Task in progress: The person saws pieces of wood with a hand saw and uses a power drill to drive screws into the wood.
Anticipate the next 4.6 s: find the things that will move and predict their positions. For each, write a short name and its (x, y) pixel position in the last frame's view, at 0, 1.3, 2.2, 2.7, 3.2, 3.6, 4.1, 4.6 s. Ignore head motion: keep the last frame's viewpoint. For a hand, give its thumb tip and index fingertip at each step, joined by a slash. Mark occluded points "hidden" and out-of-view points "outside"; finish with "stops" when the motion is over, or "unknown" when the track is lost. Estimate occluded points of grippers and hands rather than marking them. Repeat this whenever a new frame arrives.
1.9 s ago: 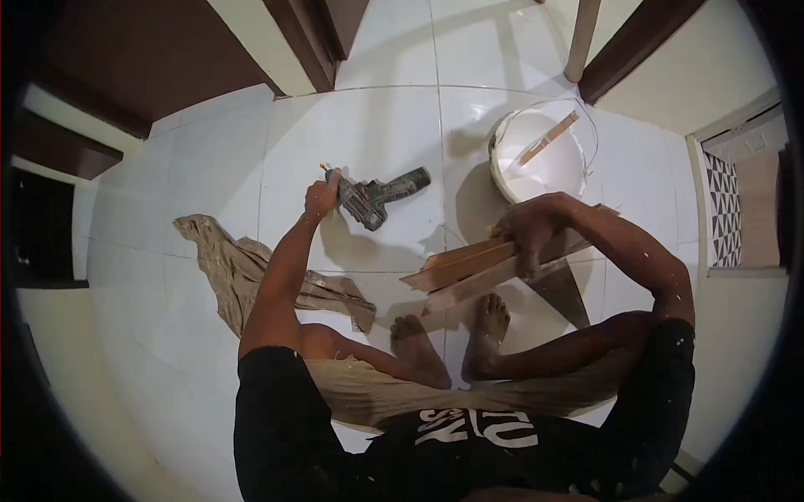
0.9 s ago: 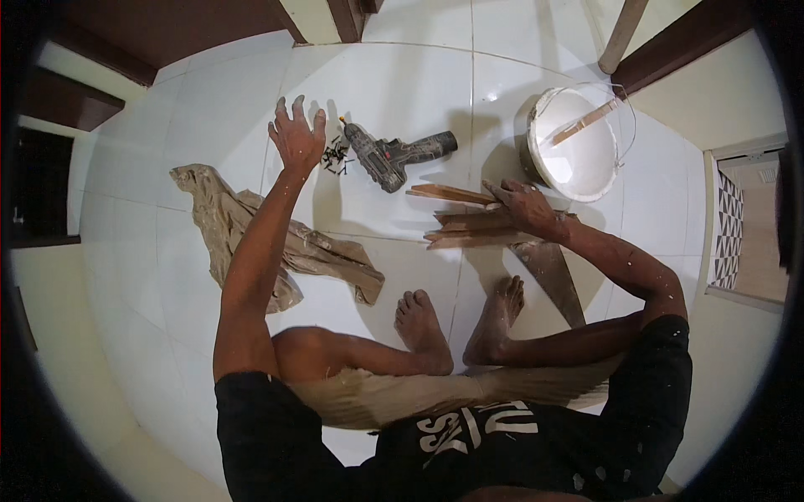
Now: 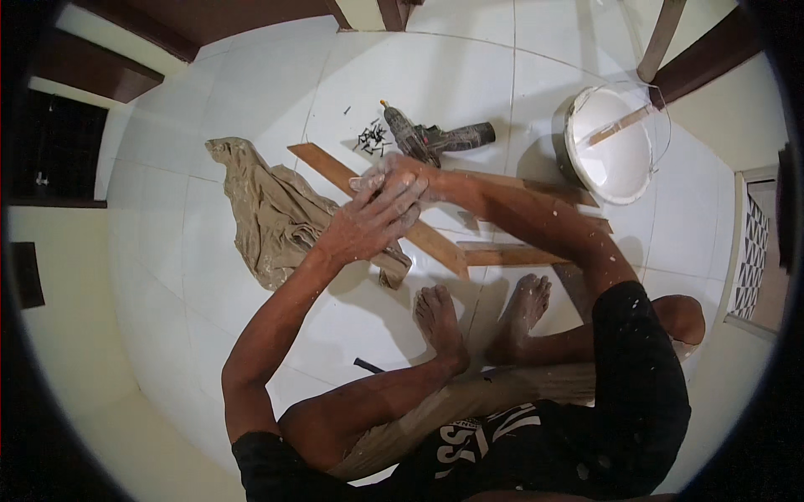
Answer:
hand saw with wooden handle: (572, 281) (572, 281) (551, 248) (606, 255) (636, 262) (707, 262) (642, 99) (456, 135)
mitred wood strip: (377, 210) (339, 198) (365, 178) (373, 171) (353, 174) (319, 154) (384, 158) (368, 157)
dark mitred wood strip: (528, 187) (534, 187) (569, 259) stops
left hand: (396, 228)/(419, 207) (354, 191)/(339, 186) (394, 174)/(383, 154) (393, 155)/(393, 173) (375, 154)/(369, 171) (336, 135)/(332, 147) (408, 143)/(396, 137) (394, 129)/(387, 146)
right hand: (371, 200)/(367, 196) (534, 215)/(537, 184) (540, 198)/(561, 195) (596, 197)/(630, 224) (627, 218)/(651, 244) (683, 223)/(717, 250) (595, 221)/(625, 189) (490, 210)/(487, 179)

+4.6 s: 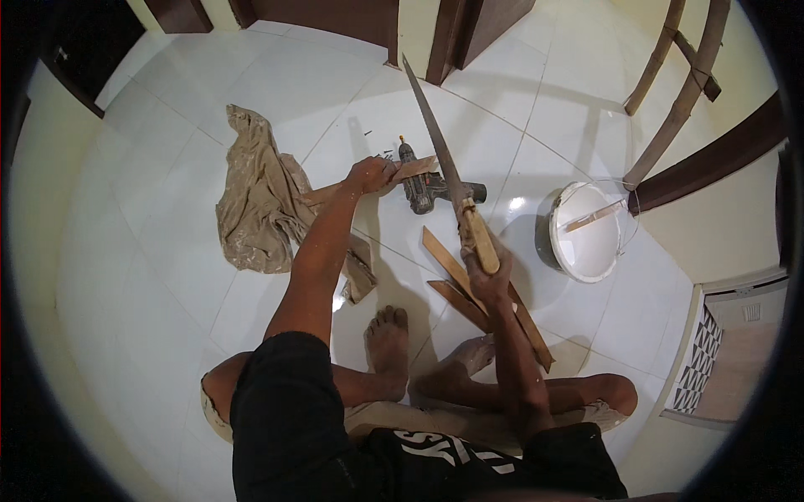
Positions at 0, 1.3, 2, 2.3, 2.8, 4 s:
hand saw with wooden handle: (455, 186) (435, 208) (450, 205) (450, 205) (455, 224) (442, 193)
right hand: (466, 253)/(471, 227) (444, 274)/(458, 237) (455, 265)/(465, 230) (460, 264)/(464, 235) (469, 289)/(475, 258) (466, 267)/(468, 233)

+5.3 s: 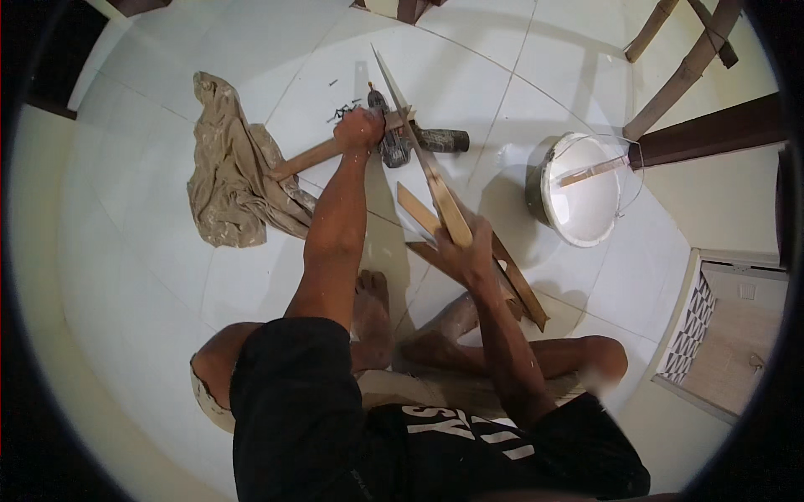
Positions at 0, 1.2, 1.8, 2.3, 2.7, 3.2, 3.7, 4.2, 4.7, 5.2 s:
hand saw with wooden handle: (425, 161) (420, 138) (433, 204) (436, 185) (437, 194) (422, 153) (417, 138) (418, 159) (436, 199) (424, 147)
right hand: (443, 234)/(444, 213) (430, 216)/(434, 199) (447, 258)/(447, 223) (447, 235)/(448, 217) (447, 249)/(451, 222) (437, 218)/(442, 202) (438, 217)/(444, 186) (435, 231)/(440, 210) (451, 260)/(456, 228) (442, 218)/(446, 192)

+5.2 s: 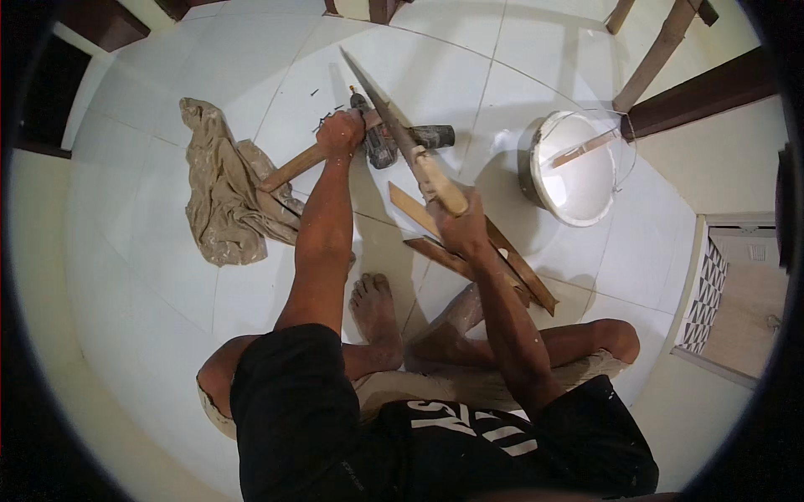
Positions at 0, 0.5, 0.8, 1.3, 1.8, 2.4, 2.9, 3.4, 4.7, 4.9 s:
hand saw with wooden handle: (408, 144) (399, 173) (407, 191) (426, 197) (420, 187) (446, 238) (441, 231) (430, 174) (414, 211) (438, 202)
left hand: (361, 110)/(348, 122) (343, 110)/(335, 120) (344, 112)/(335, 128) (361, 119)/(354, 135) (365, 119)/(356, 132) (366, 118)/(357, 130) (362, 116)/(355, 130) (361, 112)/(351, 124) stops
right hand: (434, 213)/(436, 186) (428, 237)/(430, 211) (431, 258)/(430, 240) (442, 268)/(445, 252) (448, 262)/(452, 220) (479, 316)/(481, 278) (471, 308)/(473, 265) (463, 243)/(462, 235) (438, 296)/(448, 272) (462, 276)/(470, 255)

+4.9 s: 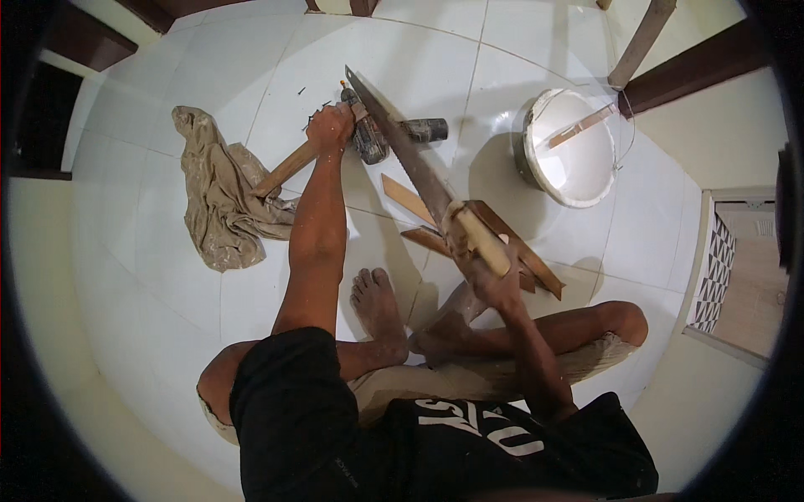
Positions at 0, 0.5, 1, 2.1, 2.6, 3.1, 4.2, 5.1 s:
hand saw with wooden handle: (430, 191) (436, 218) (439, 201) (490, 151) (490, 151) (477, 153) (408, 158) (413, 171)
mitred wood strip: (306, 152) (307, 149) (306, 151) (319, 180) (321, 193) (308, 169) (317, 156) (319, 154)
left hand: (343, 104)/(334, 118) (341, 99)/(331, 114) (337, 102)/(330, 113) (363, 119)/(356, 149) (374, 143)/(363, 164) (342, 118)/(337, 140) (354, 106)/(345, 122) (355, 112)/(346, 128)
right hand: (461, 266)/(468, 244) (456, 288)/(456, 260) (468, 280)/(471, 238) (413, 157)/(390, 155) (413, 162)/(391, 165) (472, 237)/(480, 196) (434, 226)/(438, 196) (443, 236)/(444, 205)

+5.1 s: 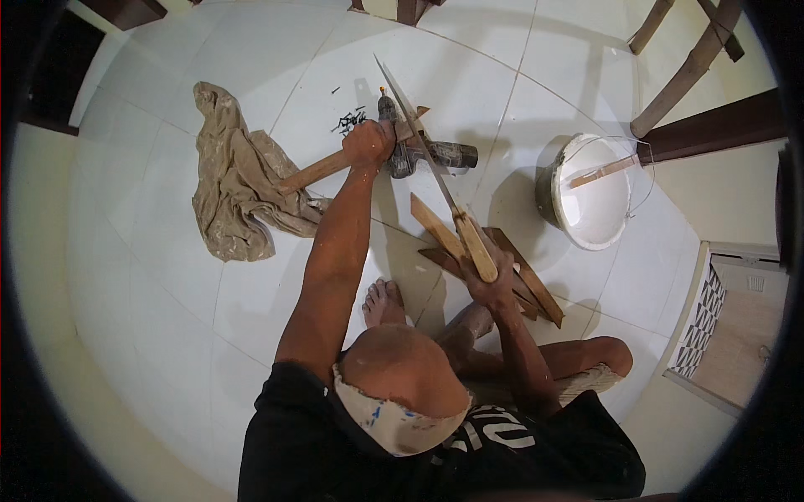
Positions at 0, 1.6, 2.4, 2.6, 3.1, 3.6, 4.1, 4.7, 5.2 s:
hand saw with wooden handle: (446, 195) (514, 153) stops
mitred wood strip: (345, 158) (221, 98) (384, 161) (360, 173) (319, 168) (325, 161) (325, 163) (355, 179) (375, 183)
light mitred wood strip: (446, 236) (446, 236) (446, 236) (446, 236) (465, 251) (437, 239) (424, 240) (440, 271) hidden
left hand: (389, 122)/(376, 136) (237, 97)/(233, 87) (321, 167)/(338, 152) (324, 173)/(333, 165) (297, 174)/(302, 162) (310, 167)/(303, 153) (308, 169)/(302, 153) (334, 182)/(329, 166) (355, 186)/(350, 171)
right hand: (463, 260)/(469, 231) (497, 223)/(510, 188) (420, 164)/(419, 155) (406, 208)/(419, 184) (463, 253)/(468, 240) (435, 225)/(435, 222) (423, 231)/(425, 228) (432, 181)/(416, 167) (457, 189)/(436, 157)

